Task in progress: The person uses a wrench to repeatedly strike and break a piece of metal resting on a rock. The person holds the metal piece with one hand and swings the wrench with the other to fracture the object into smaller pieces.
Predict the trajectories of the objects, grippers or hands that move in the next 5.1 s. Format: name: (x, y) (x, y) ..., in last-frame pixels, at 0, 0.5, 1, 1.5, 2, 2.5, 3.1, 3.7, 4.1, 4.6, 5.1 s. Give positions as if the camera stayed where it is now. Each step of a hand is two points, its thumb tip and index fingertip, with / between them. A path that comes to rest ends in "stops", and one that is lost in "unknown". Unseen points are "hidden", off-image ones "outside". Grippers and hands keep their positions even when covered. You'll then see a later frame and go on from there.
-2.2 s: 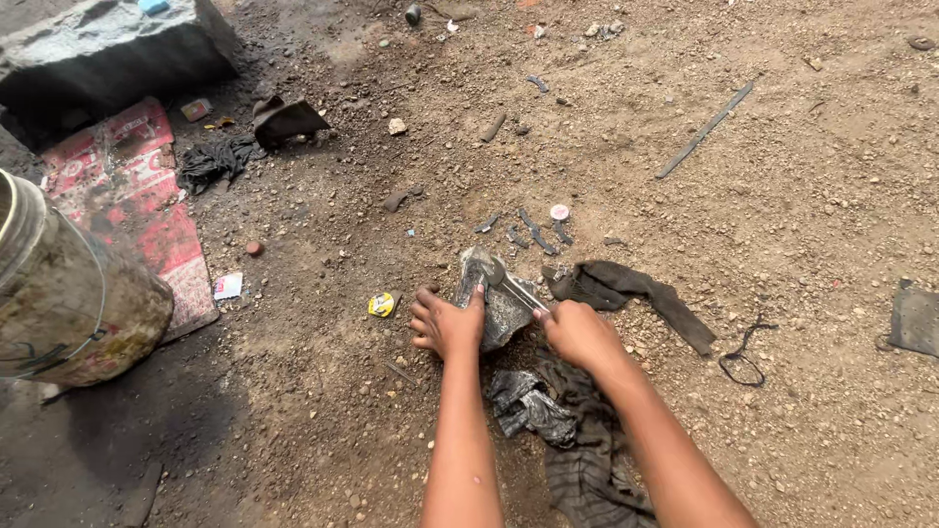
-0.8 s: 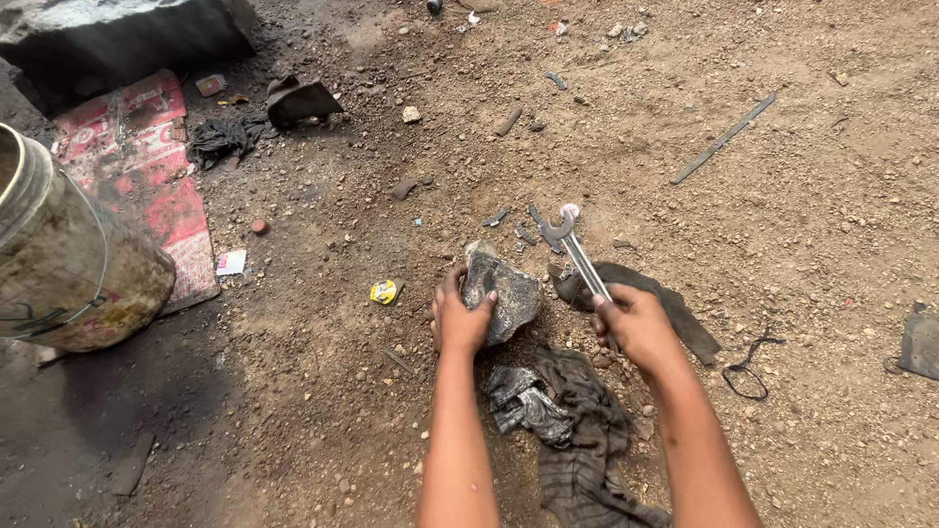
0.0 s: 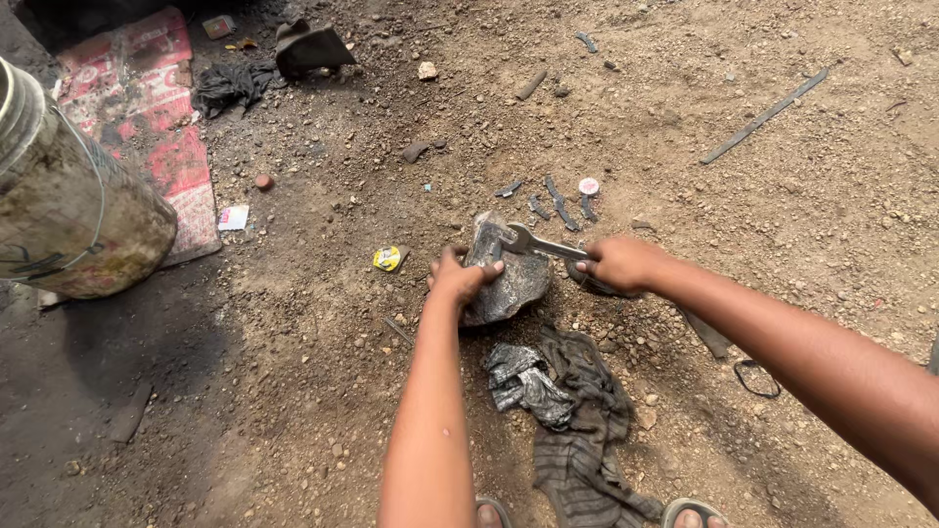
steel open-ended wrench: (565, 252) (556, 221) (546, 260) (554, 244) (570, 202) (597, 166) (647, 225) (643, 271) (637, 207) (601, 197) (628, 182)
left hand: (504, 271)/(462, 250) (504, 272)/(460, 252) (507, 283)/(456, 262) (517, 278)/(465, 255) (512, 275)/(464, 253) (518, 282)/(465, 260) (511, 280)/(461, 256) (514, 279)/(450, 245) (514, 281)/(475, 244) (527, 258)/(523, 240) (485, 234)/(461, 220)
right hand: (573, 268)/(581, 271) (552, 229)/(570, 249) (551, 270)/(580, 283) (563, 246)/(584, 253) (580, 232)/(587, 245) (606, 205)/(600, 229) (617, 225)/(595, 244) (596, 252)/(593, 253) (642, 239)/(648, 248) (614, 236)/(620, 222) (626, 218)/(620, 219)

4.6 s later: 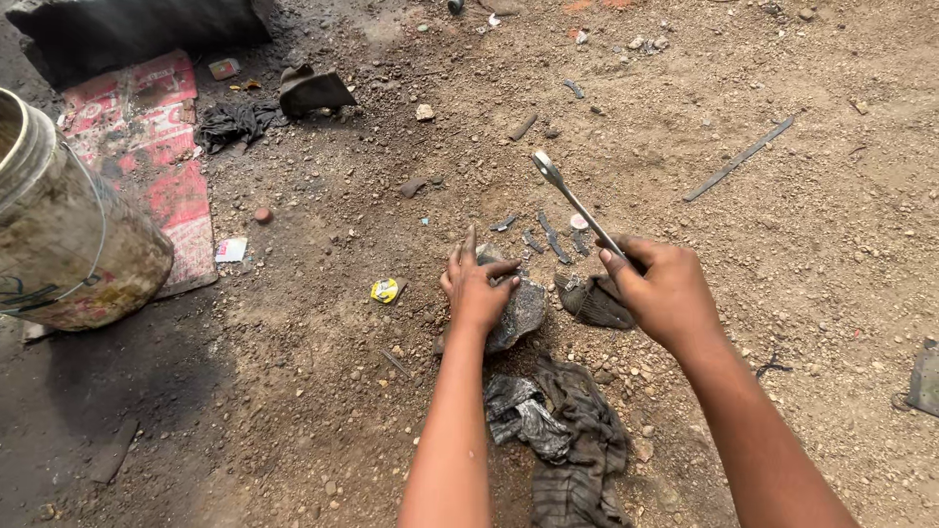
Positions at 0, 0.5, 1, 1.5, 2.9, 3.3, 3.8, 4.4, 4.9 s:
steel open-ended wrench: (593, 224) (616, 210) (553, 288) (669, 198) (601, 318) stops
white and pink bottle cap: (578, 221) (578, 221) (578, 221) (578, 221) (581, 224) (596, 235) (605, 234) stops
curved dark metal fragment: (546, 224) (546, 224) (546, 224) (546, 224) (546, 224) (546, 224) (541, 219) (549, 228) (515, 270)
left hand: (522, 284)/(518, 266) (480, 261)/(456, 248) (481, 266)/(455, 243) (459, 263)/(454, 260) (491, 266)/(468, 273) (490, 264)/(468, 273) (485, 255)/(466, 269) (482, 257)/(450, 254) (498, 261)/(465, 264)
right hand: (607, 261)/(612, 249) (619, 244)/(613, 246) (563, 310)/(569, 320) (656, 225)/(641, 249) (603, 258)/(578, 226) (601, 250)/(598, 227) (541, 234)/(552, 224) (557, 241)/(559, 235) (520, 282)/(520, 269)

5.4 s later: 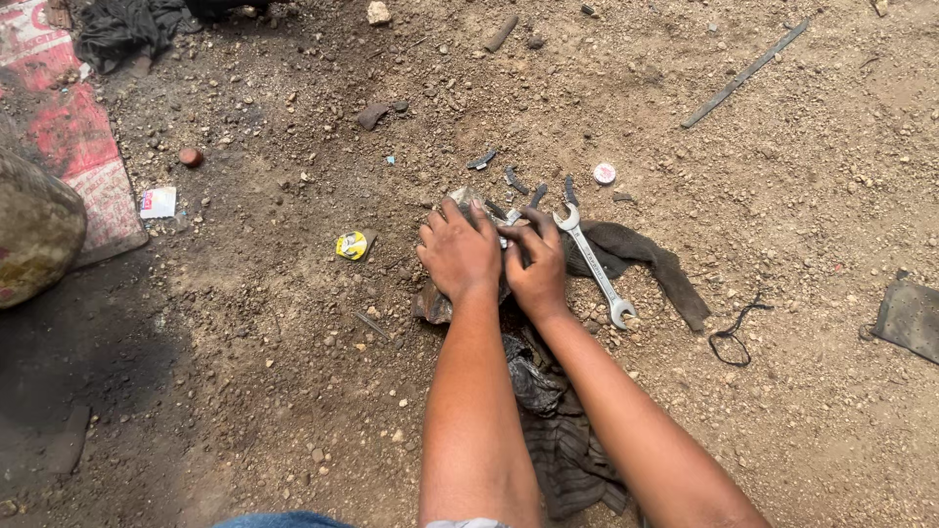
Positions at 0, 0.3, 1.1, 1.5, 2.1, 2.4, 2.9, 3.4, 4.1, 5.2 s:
steel open-ended wrench: (594, 265) (594, 265) (594, 265) (594, 265) (588, 258) (596, 252) (554, 215) (586, 211) (618, 80) (597, 219)
curved dark metal fragment: (503, 232) (508, 220) (507, 231) (507, 231) (507, 231) (495, 240) (493, 249) (495, 251) (501, 265) (513, 284)
left hand: (475, 204)/(443, 202) (485, 208)/(441, 204) (482, 210)/(444, 210) (482, 215)/(442, 214) (481, 234)/(458, 214) (481, 246)/(472, 226) (477, 249)/(475, 237) (485, 243)/(478, 240) (482, 246)/(465, 226) (501, 249)/(485, 237)
right hand: (512, 245)/(506, 231) (512, 245)/(512, 226) (649, 46)/(640, 14) (606, 80)/(595, 65) (586, 275)/(606, 264) (610, 272)/(615, 261) (564, 237)/(572, 245) (568, 229)/(561, 248) (625, 102)/(603, 135) (612, 246)/(608, 248)

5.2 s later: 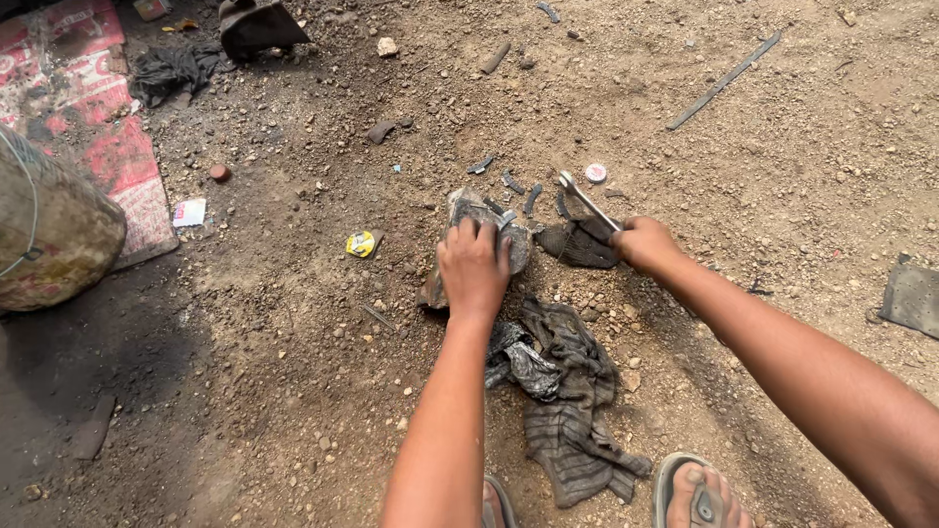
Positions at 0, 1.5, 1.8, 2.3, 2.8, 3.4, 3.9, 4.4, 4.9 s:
steel open-ended wrench: (600, 217) (568, 173) (541, 225) (549, 256) (582, 183) (573, 184) (567, 190) (580, 182) (582, 179)
curved dark metal fragment: (505, 220) (454, 238) (454, 238) (454, 238) (454, 238) (454, 238) (483, 236) hidden hidden
left hand: (508, 241)/(493, 231) (422, 230)/(412, 224) (422, 227)/(413, 222) (424, 228)/(416, 224) (429, 223)/(419, 221) (441, 225)/(423, 217) (496, 248)/(490, 210) (519, 268)/(518, 243) (477, 261)/(475, 257)
right hand: (615, 244)/(612, 247) (575, 200)/(581, 234) (561, 237)/(580, 262) (558, 264)/(583, 291) (582, 198)/(571, 232) (583, 200)/(580, 232) (577, 206)/(577, 229) (589, 197)/(583, 219) (593, 198)/(588, 214)

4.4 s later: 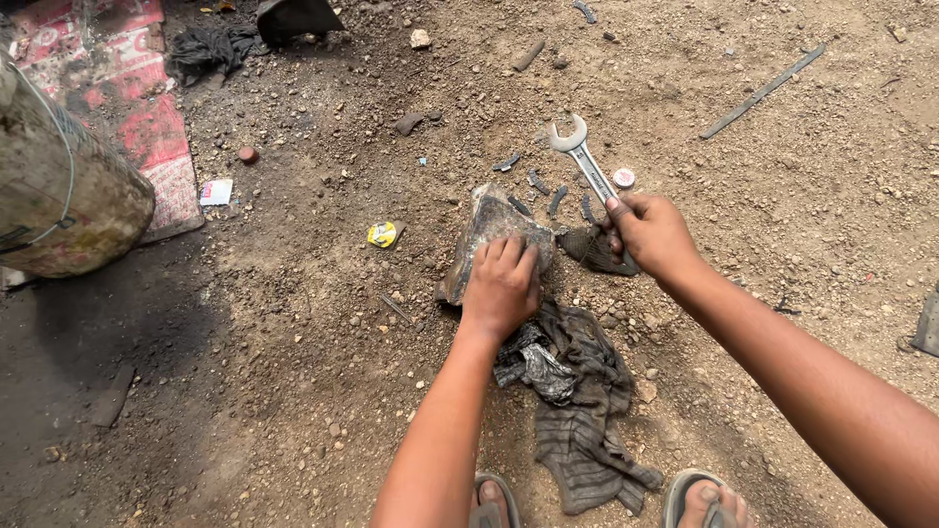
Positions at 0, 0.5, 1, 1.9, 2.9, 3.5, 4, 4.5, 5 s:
steel open-ended wrench: (602, 188) (603, 185) (612, 195) (666, 233) (658, 233) (663, 248) (614, 257) (660, 248) (608, 186)
curved dark metal fragment: (556, 201) (556, 201) (556, 201) (556, 192) hidden (500, 233) (493, 255) stops
left hand: (533, 271)/(533, 246) (490, 262)/(488, 258) (448, 245)/(441, 239) (511, 272)/(508, 244) (514, 248)/(504, 233) (495, 238)/(474, 235) (338, 228)/(333, 215) (359, 226)/(356, 216) (361, 230)/(359, 224)
right hand: (609, 204)/(601, 226) (613, 205)/(607, 220) (624, 212)/(622, 226) (566, 216)/(553, 198) (655, 238)/(675, 225) (651, 269)/(667, 262) (595, 265)/(585, 268) (597, 256)/(595, 262) (595, 237)/(584, 244)

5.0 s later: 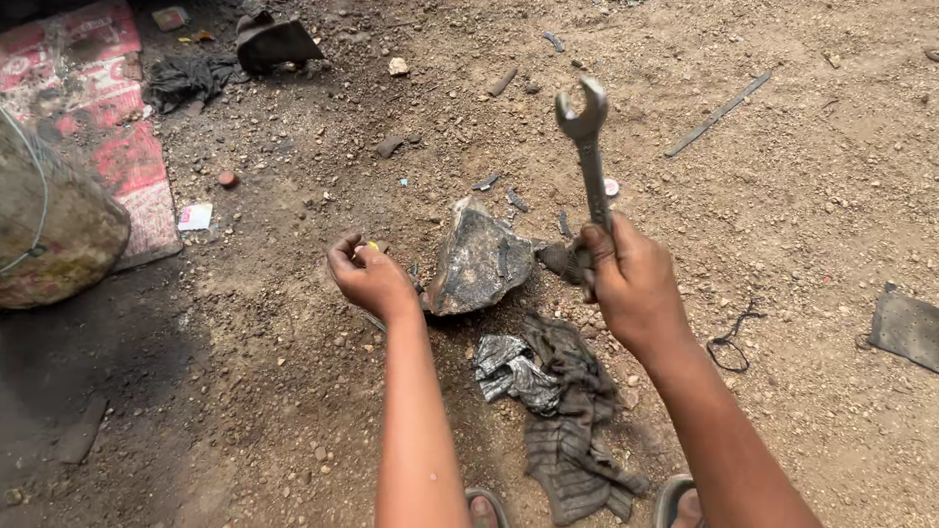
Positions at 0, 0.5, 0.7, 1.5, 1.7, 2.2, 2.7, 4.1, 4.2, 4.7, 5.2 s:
steel open-ended wrench: (597, 201) (581, 227) (653, 198) (627, 215) (613, 223) (644, 245) (570, 258) (612, 248) (612, 248) (612, 248) (595, 244)
curved dark metal fragment: (502, 260) (502, 260) (515, 264) (513, 251) (514, 248) (515, 238) hidden hidden hidden hidden hidden
left hand: (360, 247)/(359, 241) (391, 248)/(393, 239) (503, 255)/(474, 257) (491, 256)/(486, 260) (488, 250)/(468, 238) (415, 237)/(407, 229) (412, 239)/(414, 231) (425, 292)/(419, 284) (425, 297)/(421, 291) (420, 299)/(421, 294) (416, 303)/(410, 301)
right hand: (586, 248)/(576, 256) (584, 252)/(585, 274) (638, 219)/(623, 246) (620, 234)/(607, 260) (609, 249)/(599, 270) (629, 265)/(652, 230) (578, 282)/(580, 261) (504, 274)/(514, 266) (501, 276)/(509, 257) (506, 340)/(529, 336) (575, 275)/(581, 280)

